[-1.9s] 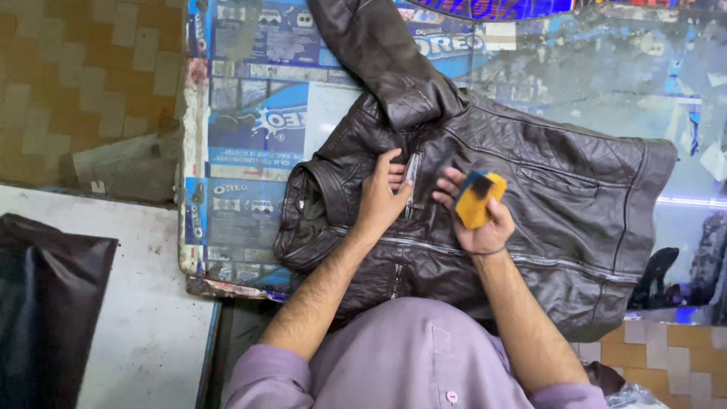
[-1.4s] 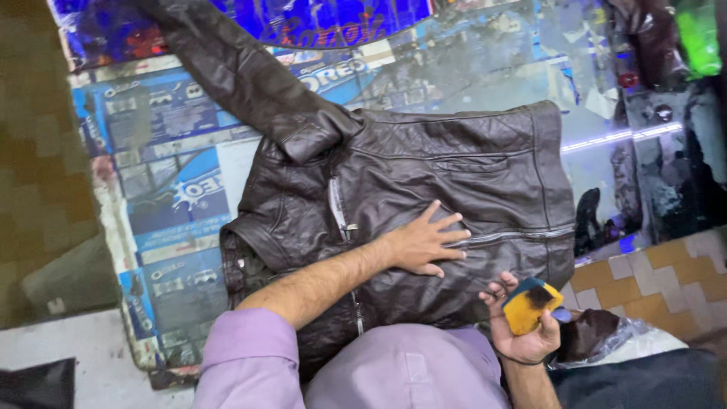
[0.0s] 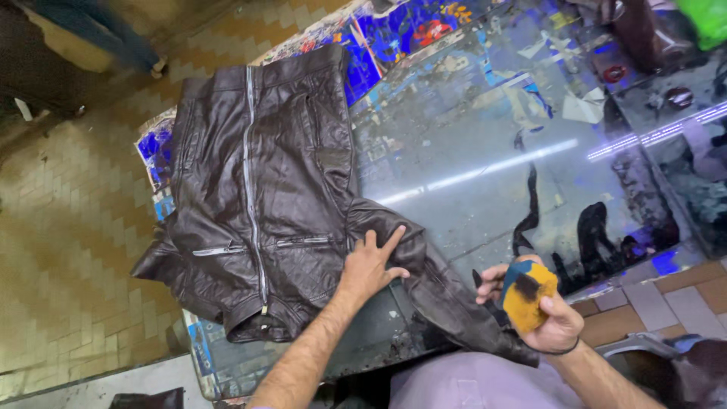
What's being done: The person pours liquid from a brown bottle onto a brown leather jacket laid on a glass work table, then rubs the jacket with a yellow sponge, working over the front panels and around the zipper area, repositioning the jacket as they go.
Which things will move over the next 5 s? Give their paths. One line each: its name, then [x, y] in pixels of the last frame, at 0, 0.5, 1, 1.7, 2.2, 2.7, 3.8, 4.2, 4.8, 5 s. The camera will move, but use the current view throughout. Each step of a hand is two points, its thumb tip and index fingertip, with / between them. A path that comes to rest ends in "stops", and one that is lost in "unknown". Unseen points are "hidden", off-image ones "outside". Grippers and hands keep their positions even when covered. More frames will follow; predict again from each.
brown leather jacket: [264, 193] [246, 185] [250, 184] [266, 202] [318, 191] [317, 194] [308, 201] [304, 202] [311, 202] [306, 206]
yellow and blue sponge: [528, 295] [616, 299] [588, 258] [361, 183] [428, 148] [437, 237] [402, 234] [397, 231] [397, 226] [395, 215]
left hand: [407, 275]/[401, 228] [340, 125]/[311, 106] [311, 297]/[273, 264] [379, 288]/[349, 271] [475, 244]/[465, 224] [390, 238]/[373, 232] [373, 228]/[362, 227] [366, 233]/[362, 231] [370, 231]/[361, 227] [375, 234]/[371, 227]
right hand: [548, 301]/[518, 263] [645, 312]/[610, 263] [610, 257]/[560, 239] [358, 177]/[342, 164] [438, 146]/[413, 130] [443, 233]/[419, 217] [402, 230]/[388, 216] [395, 224]/[381, 213] [396, 221]/[381, 212] [392, 216]/[380, 201]

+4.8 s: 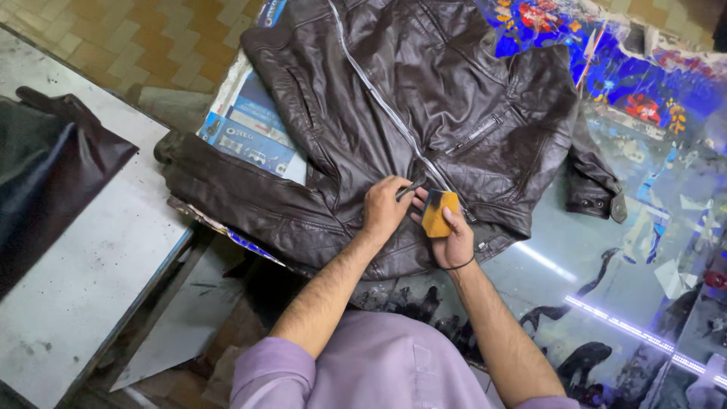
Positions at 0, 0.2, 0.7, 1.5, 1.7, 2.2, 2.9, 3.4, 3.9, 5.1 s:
brown leather jacket: [398, 125] [394, 124] [416, 120] [424, 111] [415, 125] [414, 121] [394, 141] [381, 130] [376, 119] [369, 123]
yellow and blue sponge: [440, 212] [452, 205] [450, 195] [481, 207] [453, 221] [453, 225] [421, 251] [400, 260] [358, 247] [344, 243]
left hand: [413, 194]/[410, 184] [415, 200]/[421, 193] [422, 217]/[417, 205] [425, 197]/[421, 196] [415, 209]/[412, 204] [429, 201]/[442, 204] [408, 236]/[421, 239] [388, 236]/[408, 218] [389, 200]/[396, 206] [363, 198]/[375, 207]
right hand: [446, 209]/[437, 189] [454, 204]/[449, 182] [449, 189]/[454, 172] [474, 193]/[487, 169] [447, 198]/[459, 175] [458, 211]/[474, 188] [423, 264]/[447, 246] [409, 270]/[412, 247] [357, 257]/[363, 236] [328, 258]/[348, 233]

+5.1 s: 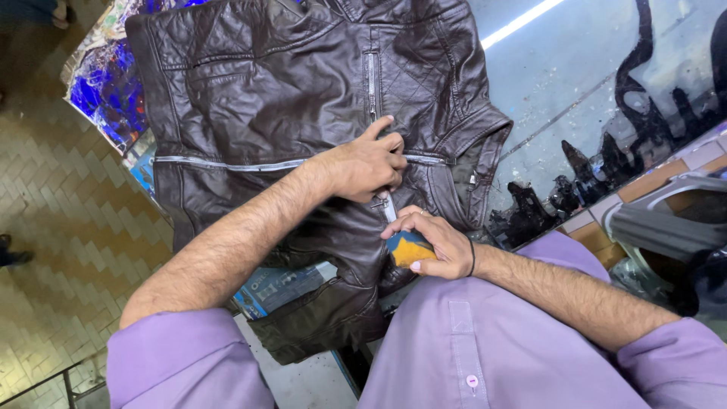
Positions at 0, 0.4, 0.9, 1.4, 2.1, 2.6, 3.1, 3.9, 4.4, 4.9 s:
brown leather jacket: [307, 153] [304, 145] [307, 150] [306, 152] [291, 157] [326, 142] [312, 127] [306, 126] [312, 132] [321, 139]
yellow and blue sponge: [410, 249] [419, 252] [432, 222] [429, 215] outside outside outside outside outside outside
left hand: [378, 195]/[393, 188] [389, 201]/[389, 197] [408, 175]/[399, 171] [410, 234]/[413, 219] [391, 210]/[393, 200] [402, 180]/[404, 170] [410, 157]/[407, 151] [411, 162]/[412, 154] [398, 178]/[399, 167] [398, 185]/[397, 174]
right hand: [416, 266]/[404, 233] [425, 271]/[411, 236] [441, 219]/[423, 195] [445, 207]/[424, 186] outside [634, 4]/outside [411, 135]/[407, 127] [422, 120]/[434, 109] [572, 32]/outside outside

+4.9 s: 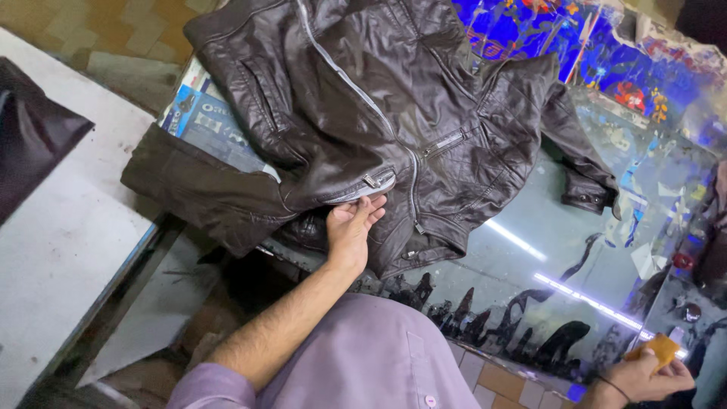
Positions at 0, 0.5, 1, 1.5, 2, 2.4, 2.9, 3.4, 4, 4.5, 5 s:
yellow and blue sponge: [657, 352] [422, 204] [423, 201] [420, 205] [414, 211] [416, 199] [404, 198] [414, 199] [421, 191] [444, 218] [371, 242]
left hand: [366, 197]/[372, 191] [379, 197]/[387, 189] [384, 202]/[392, 194] [385, 204]/[393, 197] [382, 207]/[391, 200] [384, 213]/[391, 204] [374, 213]/[386, 204] [367, 213]/[376, 203] [368, 214]/[377, 206] [389, 243]/[390, 233] [356, 193]/[385, 198]
right hand: [646, 349]/[672, 355] [423, 211]/[434, 190] [428, 214]/[432, 194] [423, 218]/[429, 200] [413, 216]/[430, 206] [411, 201]/[424, 198] [405, 207]/[414, 202] [410, 207]/[420, 200] [408, 197]/[416, 193] [442, 218]/[462, 207] [374, 247]/[367, 228]

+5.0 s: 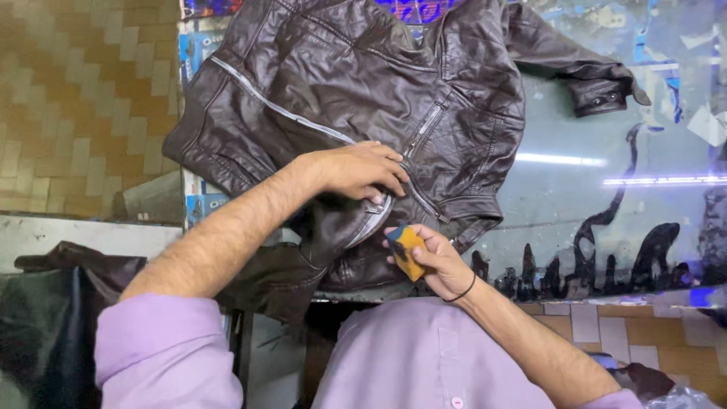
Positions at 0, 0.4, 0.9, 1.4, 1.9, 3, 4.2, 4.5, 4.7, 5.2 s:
brown leather jacket: [341, 131] [341, 125] [343, 136] [352, 142] [345, 148] [301, 150] [351, 139] [348, 147] [344, 142] [344, 134]
yellow and blue sponge: [407, 250] [418, 238] [463, 255] [436, 244] [462, 280] outside outside outside outside outside
left hand: [375, 207]/[403, 197] [384, 204]/[411, 198] [398, 232]/[413, 220] [413, 233]/[434, 223] [415, 229]/[438, 210] [316, 244]/[305, 245] [380, 227]/[372, 222] [379, 228]/[371, 225] [377, 229]/[371, 226] [385, 218]/[378, 214]
right hand: [415, 248]/[401, 232] [437, 233]/[406, 211] [454, 265]/[465, 233] [436, 262]/[430, 230] [453, 290]/[461, 255] outside outside outside outside outside

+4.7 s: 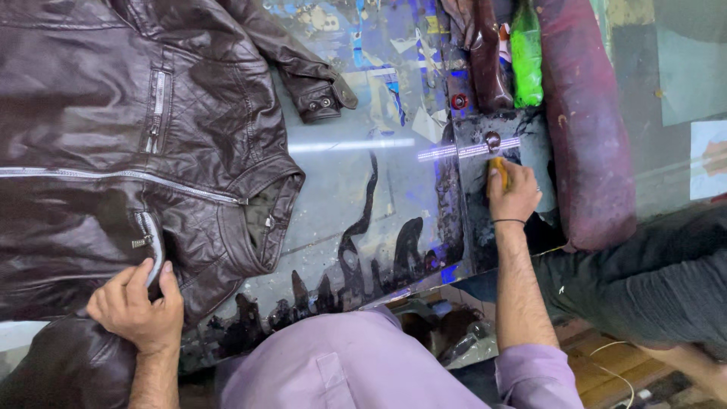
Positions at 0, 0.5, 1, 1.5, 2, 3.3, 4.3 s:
brown leather jacket: [85, 170] [76, 162] [73, 162] [113, 150] [100, 141] [122, 152] [135, 148]
yellow and blue sponge: [499, 173] [493, 190] [491, 193] [484, 188] [277, 214] [269, 246] [292, 243]
left hand: [165, 270]/[151, 270] [170, 256]/[155, 255] [177, 247]/[162, 249] [206, 246]/[182, 241] [192, 243]/[189, 231] [218, 264]/[233, 253] [226, 249]/[244, 235]
right hand: [497, 170]/[505, 161] [494, 184]/[496, 180] [495, 194]/[491, 188] [490, 191]/[502, 174] [290, 219]/[269, 193] [272, 265]/[280, 227] [288, 260]/[293, 219]

